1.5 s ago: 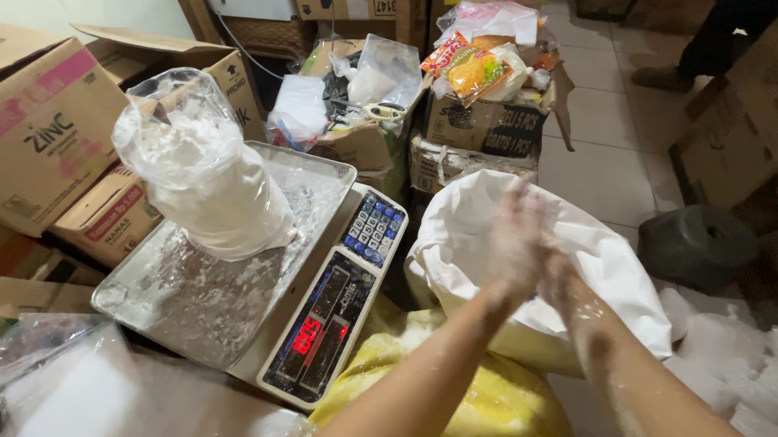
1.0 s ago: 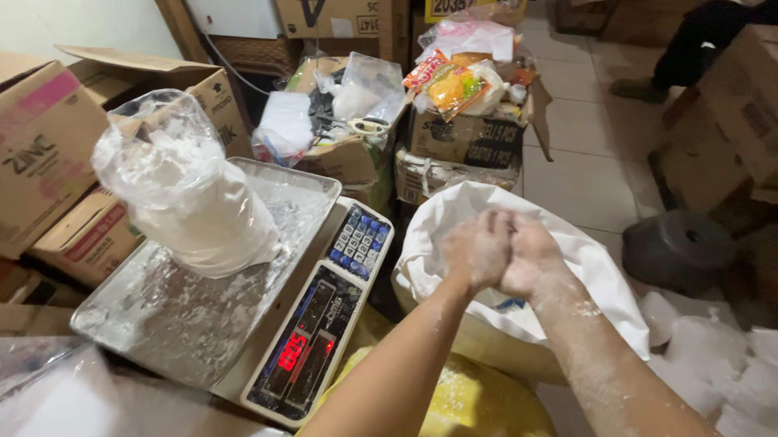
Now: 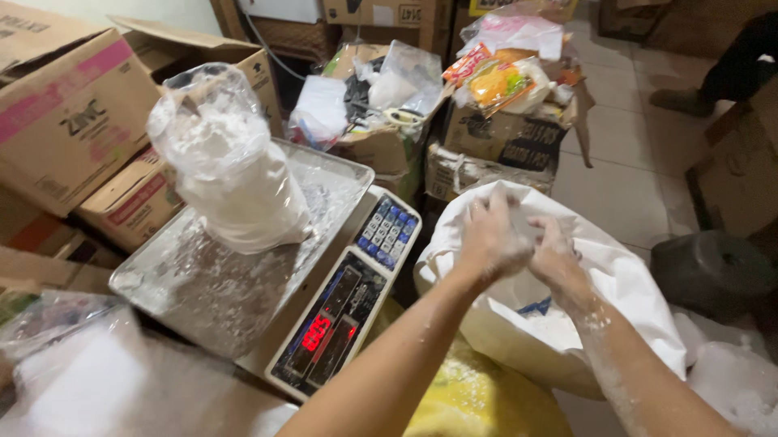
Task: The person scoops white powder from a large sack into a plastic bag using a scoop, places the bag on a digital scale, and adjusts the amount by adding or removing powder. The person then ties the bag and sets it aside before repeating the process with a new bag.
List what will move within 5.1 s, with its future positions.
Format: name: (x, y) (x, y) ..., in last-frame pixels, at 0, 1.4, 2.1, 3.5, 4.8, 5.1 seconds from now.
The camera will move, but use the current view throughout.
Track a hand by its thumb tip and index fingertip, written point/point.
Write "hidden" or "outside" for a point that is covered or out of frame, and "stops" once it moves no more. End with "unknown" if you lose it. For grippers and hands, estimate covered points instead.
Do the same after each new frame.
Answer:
clear plastic bag of white powder: (233, 176) (246, 180) (233, 176) (247, 198) (248, 204) (251, 204)
left hand: (520, 241)/(505, 202) (143, 96)/(130, 89) (86, 36)/(101, 41) (230, 81)/(244, 95) (269, 89)/(249, 58) (271, 155)/(268, 114)
right hand: (527, 242)/(535, 224) (288, 74)/(284, 83) (222, 45)/outside (229, 151)/(218, 95) (232, 120)/(220, 106) (224, 88)/(248, 129)

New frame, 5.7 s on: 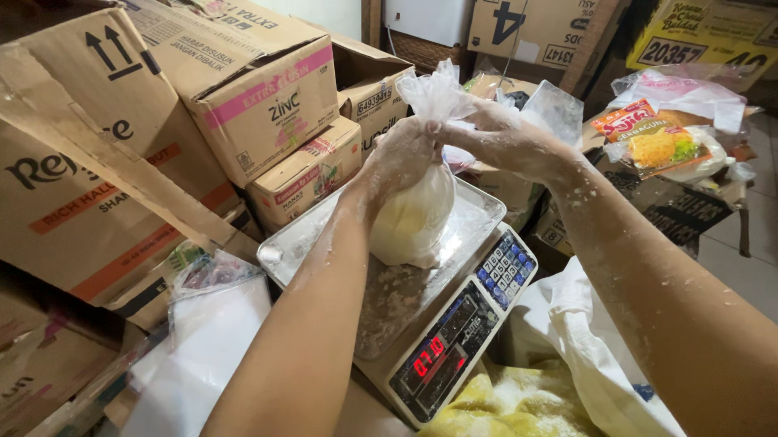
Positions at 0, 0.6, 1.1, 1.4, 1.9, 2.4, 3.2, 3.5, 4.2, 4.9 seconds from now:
clear plastic bag of white powder: (413, 212) (411, 217) (412, 227) (408, 228) (396, 240) (385, 229) (406, 223) (406, 218) (408, 217) (602, 193)
left hand: (437, 135)/(437, 155) (433, 128)/(435, 144) (429, 125)/(423, 133) (428, 119)/(418, 142) (414, 122)/(406, 143) (404, 171)/(410, 170) (411, 150)/(418, 160) (410, 129)/(424, 147) (416, 173)/(416, 185) (532, 61)/(537, 67)
right hand: (435, 128)/(427, 139) (430, 104)/(401, 116) (443, 104)/(421, 123) (435, 100)/(413, 120) (420, 131)/(409, 154) (410, 180)/(396, 205) (432, 69)/(432, 70) (425, 51)/(410, 45) (460, 166)/(459, 173) (485, 165)/(481, 137)

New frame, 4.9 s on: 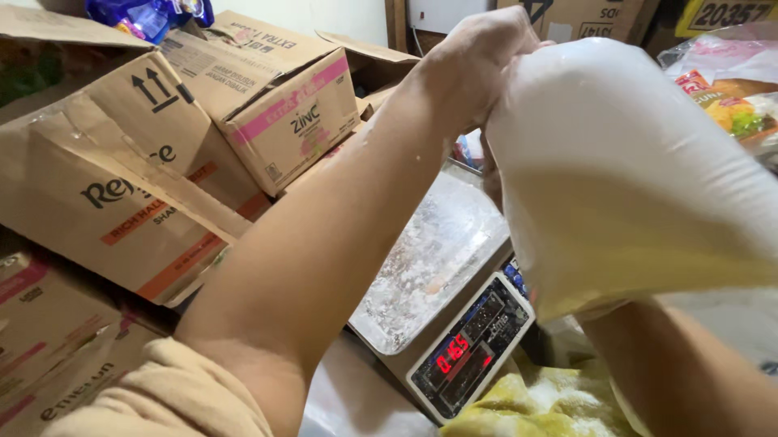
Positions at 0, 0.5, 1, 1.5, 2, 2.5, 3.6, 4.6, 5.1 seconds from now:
clear plastic bag of white powder: (620, 176) (521, 163) (415, 239) (426, 252) (419, 266) (418, 263) (412, 252) (407, 257) (409, 259)
left hand: (536, 48)/(544, 53) (471, 96)/(469, 96) (415, 149)/(420, 139) (415, 163)/(408, 150) (419, 188)/(427, 168) (401, 170)/(389, 153) (412, 189)/(404, 180) (402, 165)/(398, 144) (398, 178)/(402, 160)
right hand: (495, 156)/(491, 129) (452, 140)/(440, 139) (428, 139)/(413, 151) (433, 147)/(423, 158) (412, 177)/(414, 166) (418, 177)/(421, 163) (424, 185)/(445, 146) (419, 186)/(420, 183) (407, 163)/(410, 171)

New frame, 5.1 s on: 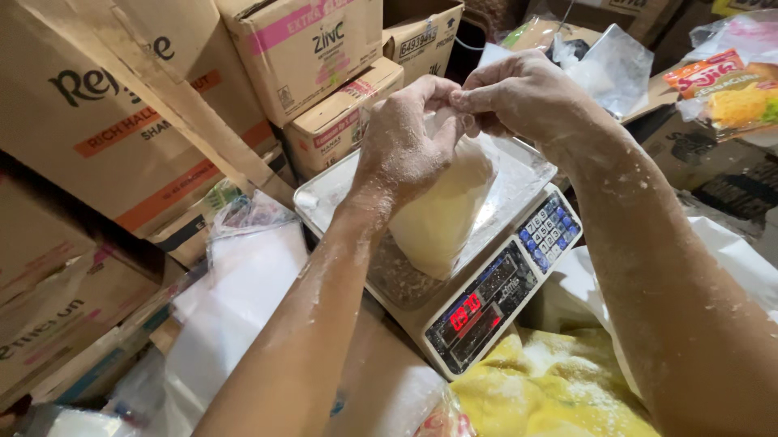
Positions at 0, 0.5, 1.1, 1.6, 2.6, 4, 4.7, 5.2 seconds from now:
clear plastic bag of white powder: (444, 212) (449, 209) (454, 221) (401, 176) (434, 185) outside outside outside
left hand: (450, 116)/(455, 95) (472, 109)/(478, 125) (476, 80)/(486, 99) (493, 111)/(495, 127) (373, 174)/(388, 183) outside outside outside
right hand: (457, 101)/(457, 112) (485, 75)/(483, 89) (448, 94)/(460, 102) (449, 95)/(461, 110) (449, 108)/(476, 133) outside outside outside

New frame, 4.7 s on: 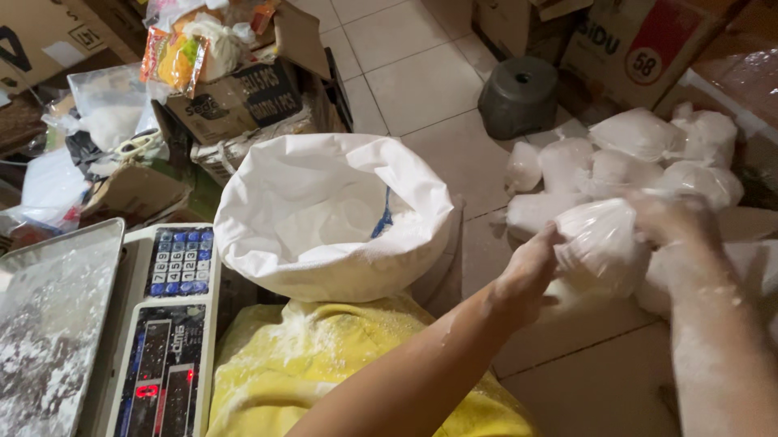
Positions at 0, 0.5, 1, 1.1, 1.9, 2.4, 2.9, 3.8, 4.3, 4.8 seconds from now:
clear plastic bag of white powder: (601, 246) (596, 215) (596, 215) (596, 215) (596, 215) hidden hidden hidden hidden hidden
left hand: (557, 224)/(568, 239) (581, 227)/(587, 240) (575, 230)/(580, 241) (570, 229)/(576, 241) (339, 220)/(365, 209) (183, 342)/(199, 322) outside outside outside outside
right hand: (615, 165)/(624, 182) (638, 181)/(635, 190) (619, 189)/(612, 190) (616, 183)/(608, 184) (471, 102)/(467, 100) (213, 267)/(213, 264) outside outside outside outside

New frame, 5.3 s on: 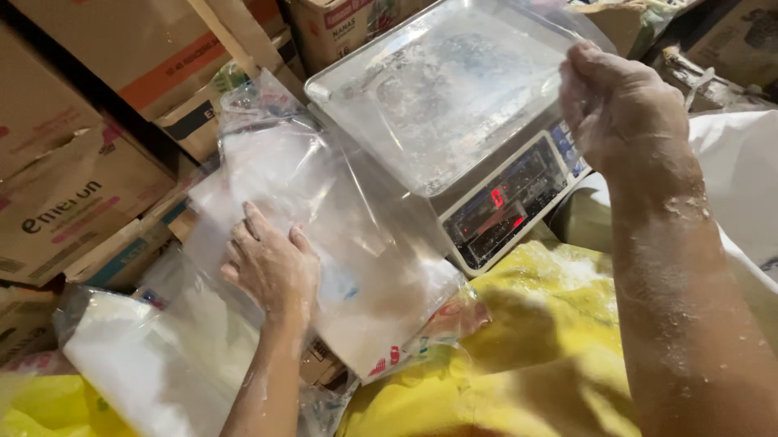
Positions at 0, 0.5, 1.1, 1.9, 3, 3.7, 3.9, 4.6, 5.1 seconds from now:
empty clear plastic bag: (444, 134) (477, 159) (487, 168) (580, 172) (685, 136) (659, 169) (665, 178) (657, 162) (659, 173)
left hand: (297, 231)/(258, 211) (347, 227)/(313, 214) (341, 190)/(338, 205) (566, 113)/(553, 131) (676, 181)/(644, 164) (693, 192)/(625, 163) (655, 187)/(630, 166) (610, 129)/(614, 131) (641, 166)/(621, 147)
right hand: (587, 48)/(583, 48) (645, 85)/(649, 86) (665, 123)/(654, 136) (676, 110)/(685, 97) (658, 141)/(642, 148) (682, 140)/(663, 163) (680, 134)/(670, 167) (654, 180)/(664, 196) (666, 187)/(648, 179)

